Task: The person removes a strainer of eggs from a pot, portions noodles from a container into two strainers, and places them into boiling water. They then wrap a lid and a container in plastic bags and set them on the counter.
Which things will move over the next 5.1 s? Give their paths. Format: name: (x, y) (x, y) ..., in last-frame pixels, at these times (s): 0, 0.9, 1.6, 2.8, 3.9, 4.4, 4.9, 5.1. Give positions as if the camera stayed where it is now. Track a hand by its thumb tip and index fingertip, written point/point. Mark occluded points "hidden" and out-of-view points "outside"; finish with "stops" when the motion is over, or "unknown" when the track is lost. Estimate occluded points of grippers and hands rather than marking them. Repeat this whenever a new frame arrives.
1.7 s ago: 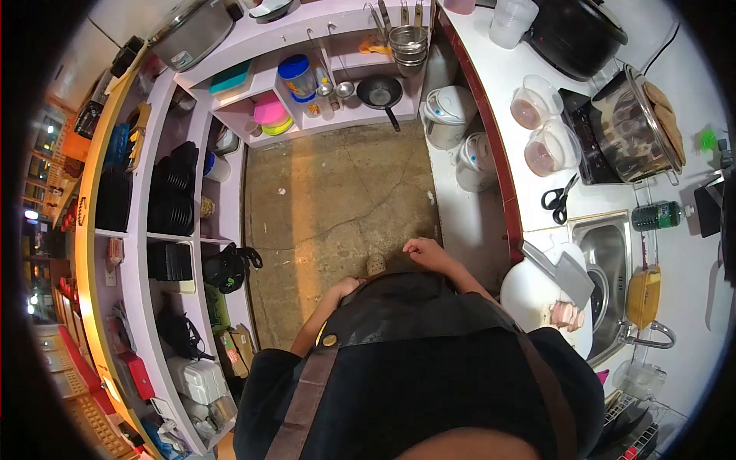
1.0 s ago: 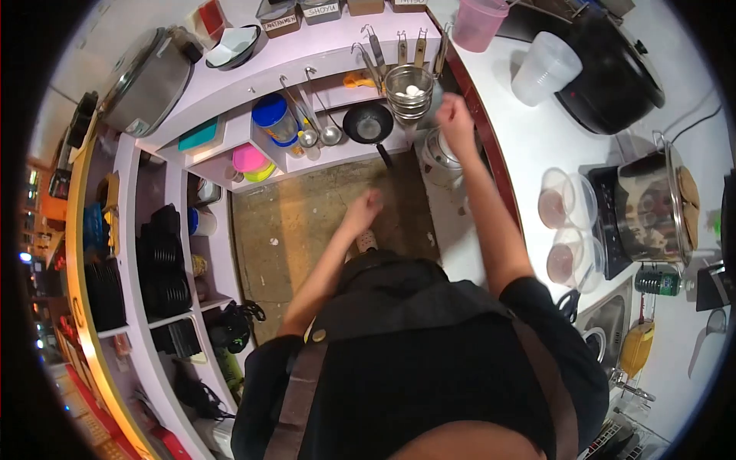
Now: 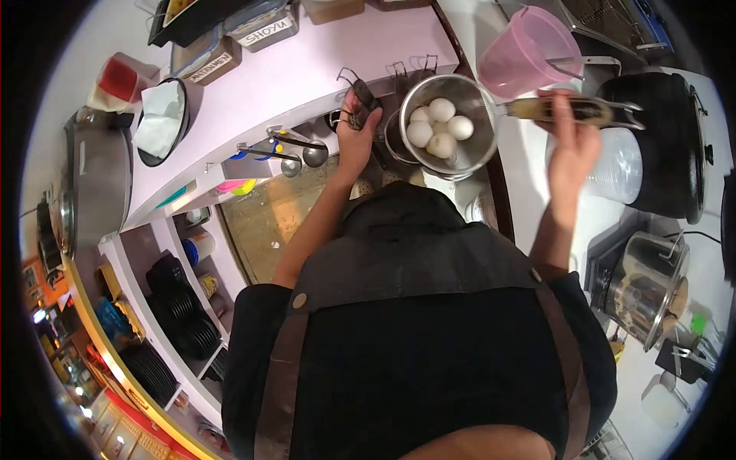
metal strainer with eggs: (446, 124) (424, 132) (411, 139) stops
mesh noodle strainer: (403, 138) (281, 150) (263, 264) (151, 324) (145, 291) (191, 274) (229, 247) (230, 252)
mesh noodle strainer: (407, 141) (283, 154) (266, 266) (139, 310) (155, 295) (201, 273) (237, 243) (239, 251)
teal container lid: (173, 195) (173, 195) (173, 195) (173, 195) (173, 195) (166, 199) (166, 182) (170, 195)
left hand: (378, 110)/(362, 88) (136, 145)/(131, 144) (186, 261)/(182, 258) (139, 309)/(138, 306) (163, 267)/(165, 252) (165, 227)/(160, 219) (176, 204)/(172, 202) (183, 220)/(180, 218)
right hand: (564, 99)/(553, 92) (480, 73)/(477, 74) (332, 169)/(307, 143) (128, 302)/(123, 297) (151, 282)/(139, 262) (196, 254)/(185, 239) (237, 235)/(231, 224) (237, 240)/(230, 230)

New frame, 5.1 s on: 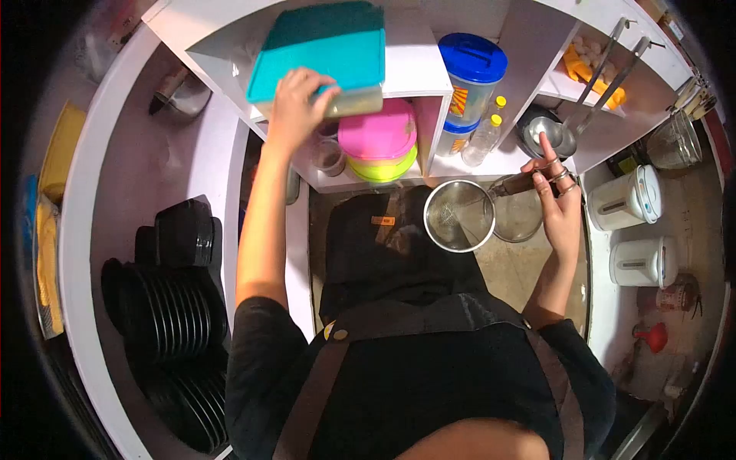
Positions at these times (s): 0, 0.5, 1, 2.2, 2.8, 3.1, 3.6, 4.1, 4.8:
mesh noodle strainer: (460, 216) (455, 247) (434, 209) (486, 216) (642, 121) (621, 129) (650, 177) (666, 214) (662, 203)
mesh noodle strainer: (514, 210) (516, 249) (493, 211) (609, 305) (684, 265) (677, 252) (685, 283) (678, 321) (684, 311)
clear plastic noodle container: (320, 83) (324, 83) (324, 83) (324, 83) (324, 83) (322, 85) (329, 103) (443, 137) (422, 115)
teal container lid: (319, 52) (321, 53) (255, 39) (233, 79) stops
clear plastic sheet: hidden hidden (307, 60) (307, 60) (307, 60) (314, 58) (327, 75) (438, 84) (413, 59)
left hand: (335, 93)/(329, 84) (323, 93)/(340, 75) (244, 82)/(234, 70) (200, 171)/(194, 148) (268, 189)/(252, 177) (321, 102)/(309, 132) (344, 117)/(345, 122) (424, 224)/(422, 222) (387, 201)/(375, 186)
right hand: (537, 173)/(541, 137) (557, 198)/(571, 155) (531, 163)/(543, 125) (625, 108)/(615, 56) unknown

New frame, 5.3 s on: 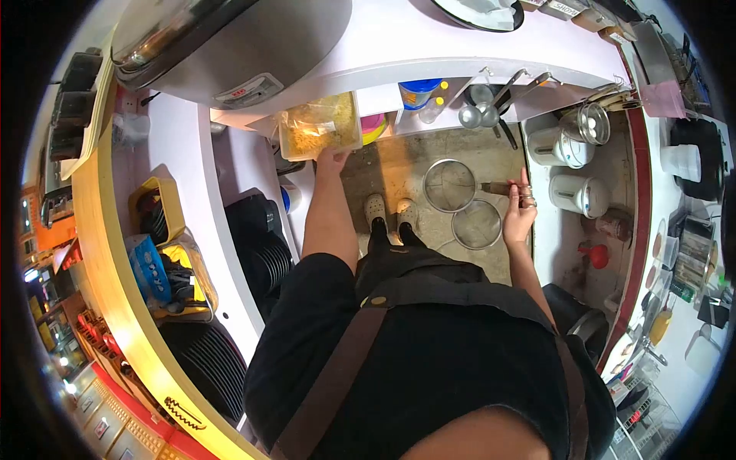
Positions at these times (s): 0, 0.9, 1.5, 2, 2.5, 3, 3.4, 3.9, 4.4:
mesh noodle strainer: (450, 185) (383, 164) (350, 170) (350, 165) (351, 155) (351, 150) (346, 149) stops
mesh noodle strainer: (476, 224) (412, 186) (381, 188) (376, 190) (376, 181) (372, 178) stops
portion of yellow noodles: hidden hidden (338, 127) (341, 135) (337, 126) (358, 163) (352, 148) (348, 146) (346, 145)
portion of yellow noodles: hidden hidden hidden (304, 139) (304, 139) (304, 139) (303, 141) (302, 142) (316, 162)
left hand: (332, 142)/(334, 139) (321, 141)/(321, 139) (319, 109)/(317, 102) (351, 140)/(344, 128) (331, 130)/(332, 128) (344, 158)/(346, 145) (317, 128)/(312, 117) (313, 137)/(297, 124) (315, 157)/(314, 150)
right hand: (515, 186)/(523, 169) (432, 162)/(433, 143) (390, 158)/(390, 138) (383, 157)/(386, 133) (384, 147)/(386, 124) (379, 140)/(377, 116) (370, 147)/(375, 118) (362, 152)/(374, 119) (362, 148)/(370, 116)

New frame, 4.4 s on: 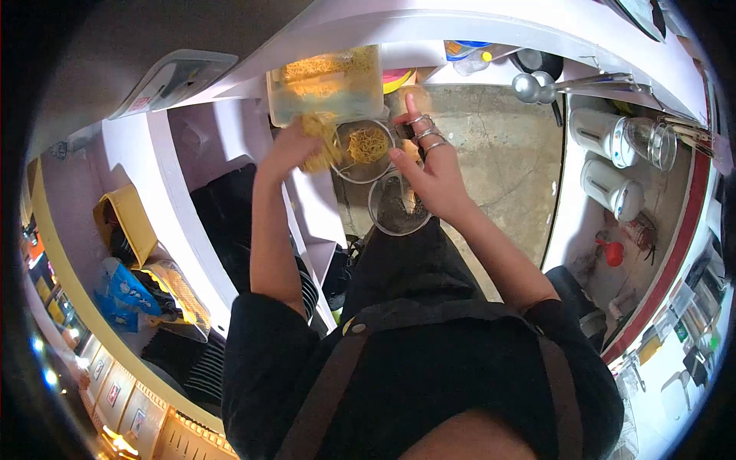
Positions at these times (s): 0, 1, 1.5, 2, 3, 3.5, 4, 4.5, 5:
mesh noodle strainer: (363, 151) (416, 227) (387, 276) (562, 307) (629, 347) (714, 290) hidden (711, 199) (697, 174)
mesh noodle strainer: (399, 204) (466, 283) (478, 367) (534, 422) (606, 386) (695, 317) hidden hidden (723, 217)
portion of yellow noodles: (367, 145) (420, 221) (393, 277) (563, 307) (627, 348) (714, 289) hidden (711, 202) hidden
portion of yellow noodles: (319, 140) (472, 282) (489, 358) (557, 376) (603, 383) (697, 308) hidden hidden (723, 226)
left hand: (318, 139)/(316, 125) (379, 218)/(370, 209) (479, 261)/(504, 210) (558, 339)/(575, 333) (646, 346)/(647, 339) unknown
right hand: (395, 152)/(413, 96) (464, 231)/(489, 170) (508, 322)/(567, 269) (565, 407)/(598, 404) (622, 379)/(634, 375) (701, 324)/(705, 315) unknown

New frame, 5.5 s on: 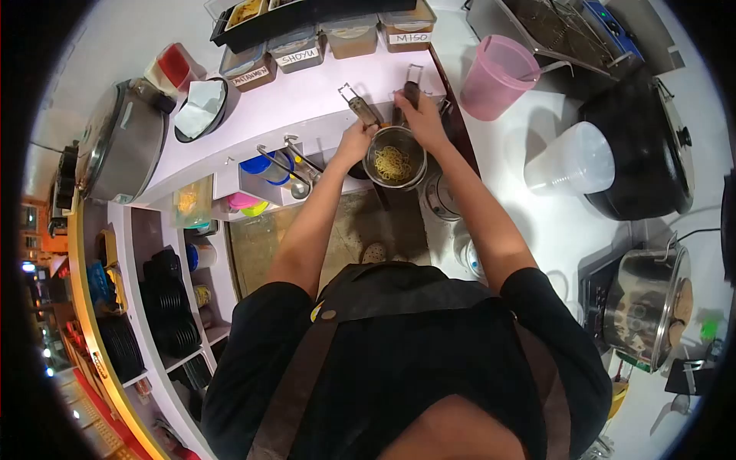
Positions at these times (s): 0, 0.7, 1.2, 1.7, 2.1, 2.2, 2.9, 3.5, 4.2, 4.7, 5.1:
mesh noodle strainer: (393, 160) (403, 157) (562, 303) (650, 294) (645, 274) (643, 271) (643, 276) (638, 275) (633, 285) stops
mesh noodle strainer: (394, 156) (427, 168) (575, 358) (627, 428) (622, 386) (622, 382) (621, 387) (624, 381) (619, 395) (623, 389) (620, 384)
portion of yellow noodles: hidden hidden hidden (637, 293) (629, 274) (626, 271) (627, 275) (622, 277) stops
portion of yellow noodles: (392, 163) (413, 161) (564, 322) (619, 406) (611, 371) (612, 367) (610, 373) (614, 368) (611, 378) (613, 374) (609, 370)
left hand: (377, 127)/(371, 122) (444, 103)/(441, 93) (656, 334)/(656, 304) (700, 328)/(695, 310) (695, 309)/(688, 298) (691, 306)/(685, 295) (687, 312)/(681, 307) (689, 301)/(683, 289) (684, 320)/(691, 311) stops
right hand: (396, 99)/(397, 94) (509, 95)/(510, 77) unknown

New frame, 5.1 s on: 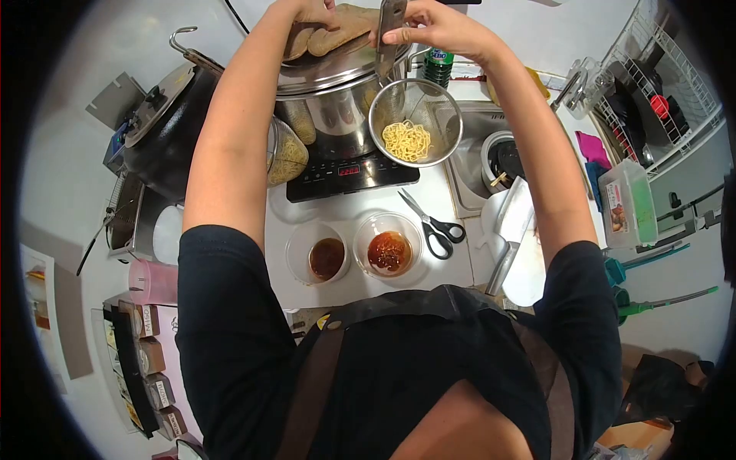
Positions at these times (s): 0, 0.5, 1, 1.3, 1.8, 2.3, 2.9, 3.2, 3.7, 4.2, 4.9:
left hand: (332, 27)/(331, 10) (292, 117)/(287, 74) (305, 361)/(307, 364) (304, 370)/(306, 372) (342, 350)/(341, 350) (387, 360)/(384, 357) (477, 383)/(473, 379) (524, 383)/(520, 379) (589, 420)/(587, 419) unknown
right hand: (384, 40)/(371, 34) (540, 120)/(541, 101) (437, 362)/(433, 365) (431, 380)/(429, 381) (411, 417)/(410, 416) (397, 433)/(394, 431) (424, 449)/(420, 446) (451, 450)/(448, 448) (523, 450)/(521, 450) outside outside

